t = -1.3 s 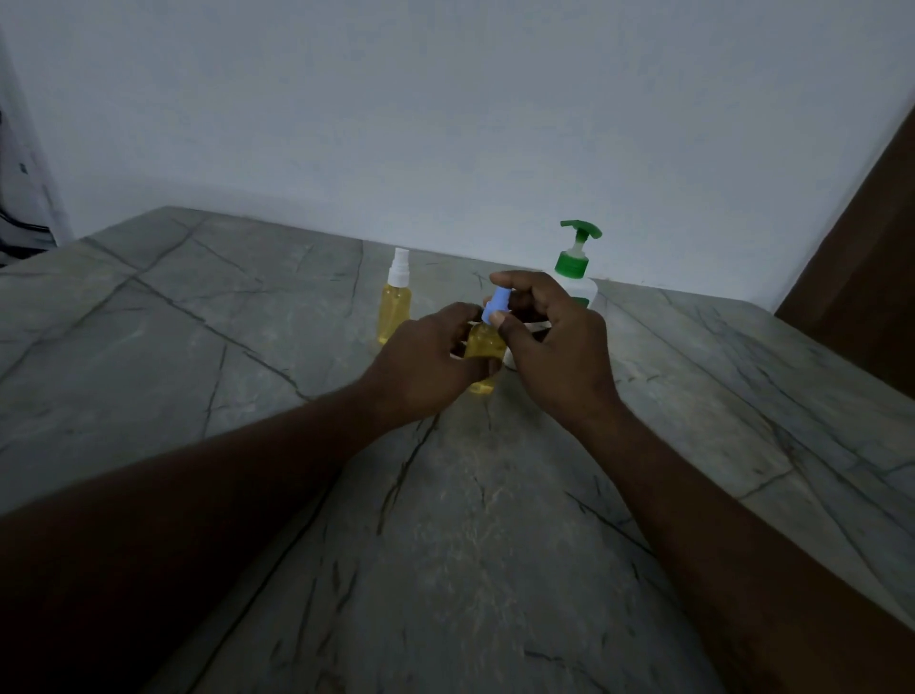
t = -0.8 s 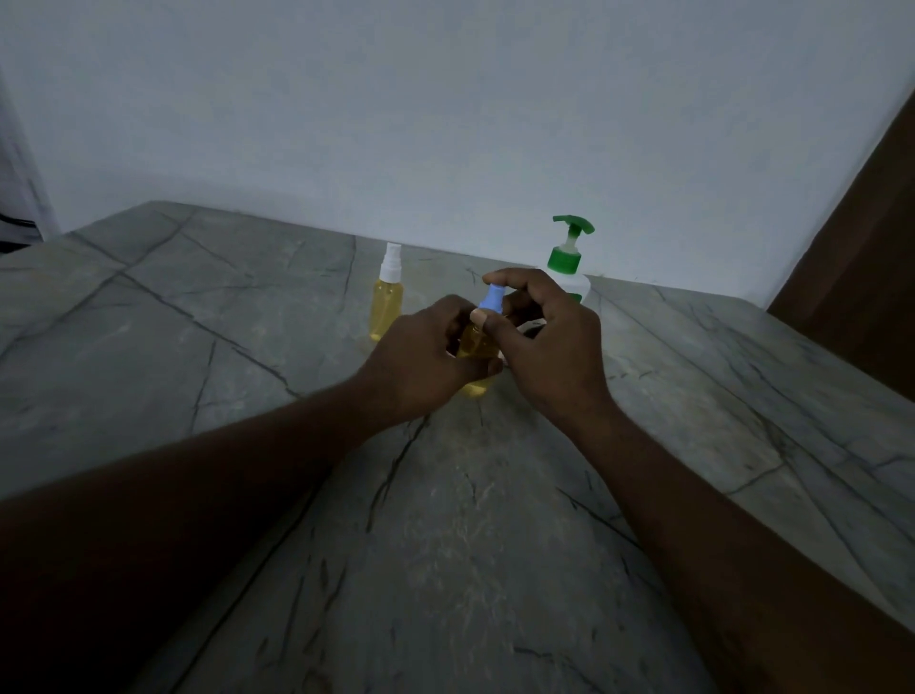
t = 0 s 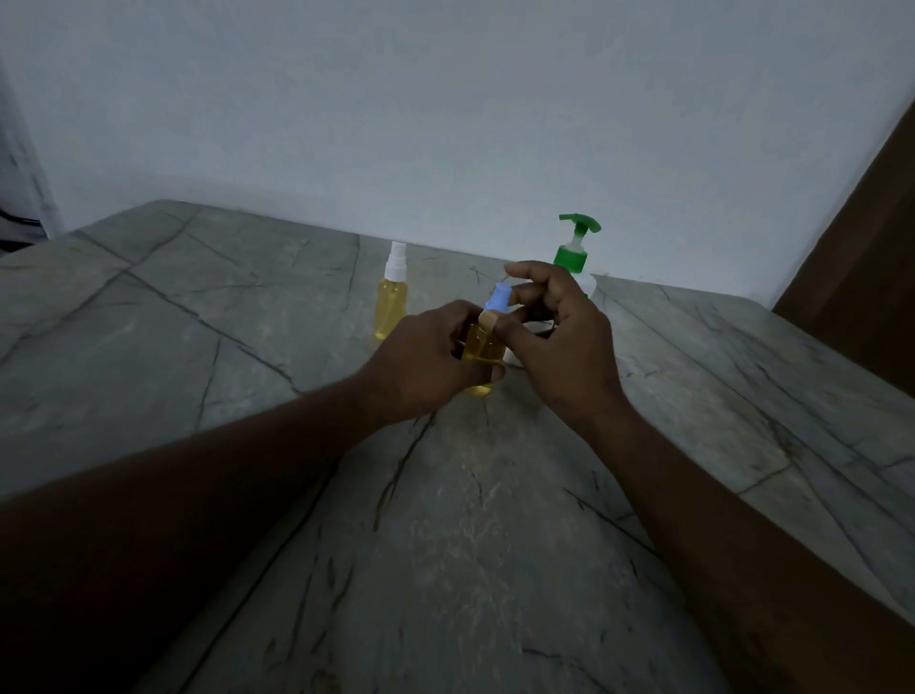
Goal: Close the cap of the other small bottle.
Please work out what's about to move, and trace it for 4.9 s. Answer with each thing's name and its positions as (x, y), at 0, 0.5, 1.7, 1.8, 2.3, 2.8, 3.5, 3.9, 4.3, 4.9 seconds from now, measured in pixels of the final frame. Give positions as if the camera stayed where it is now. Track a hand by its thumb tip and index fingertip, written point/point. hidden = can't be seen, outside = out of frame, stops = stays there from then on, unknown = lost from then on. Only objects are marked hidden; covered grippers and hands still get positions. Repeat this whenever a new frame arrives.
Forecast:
left hand: (502, 367)/(491, 324) (499, 367)/(491, 329) (502, 372)/(490, 329) (502, 371)/(489, 330) (519, 366)/(485, 324) (505, 362)/(485, 324) (507, 362)/(492, 325) (496, 360)/(487, 328) (506, 354)/(472, 336) (489, 369)/(451, 327)
right hand: (490, 311)/(510, 269) (491, 314)/(501, 290) (492, 312)/(502, 299) (488, 315)/(506, 307) (493, 314)/(496, 299) (502, 314)/(497, 289) (497, 317)/(493, 295) (496, 316)/(491, 295) (493, 314)/(491, 300) (464, 347)/(478, 317)

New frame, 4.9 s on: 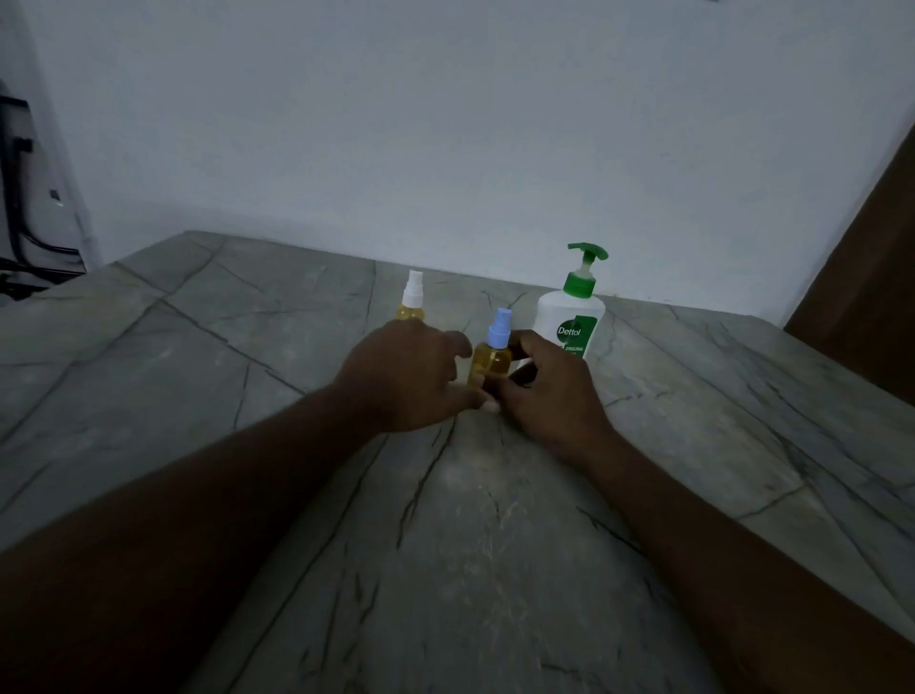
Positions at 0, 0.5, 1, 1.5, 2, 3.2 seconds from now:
small yellow spray bottle with blue cap: (492, 362) (463, 338) (452, 331) stops
white Dettol bottle with green pump: (569, 328) (569, 328) (569, 328) (569, 328) (537, 320) (535, 321)
left hand: (504, 391)/(466, 351) (424, 355)/(386, 298) (418, 345)/(402, 320) (427, 352)/(405, 311) (420, 351)/(403, 311) (410, 365)/(367, 321)
right hand: (479, 370)/(492, 341) (451, 339)/(472, 312) (441, 332)/(464, 303) (577, 285)/(630, 259) (516, 356)/(540, 320) (539, 383)/(583, 335)

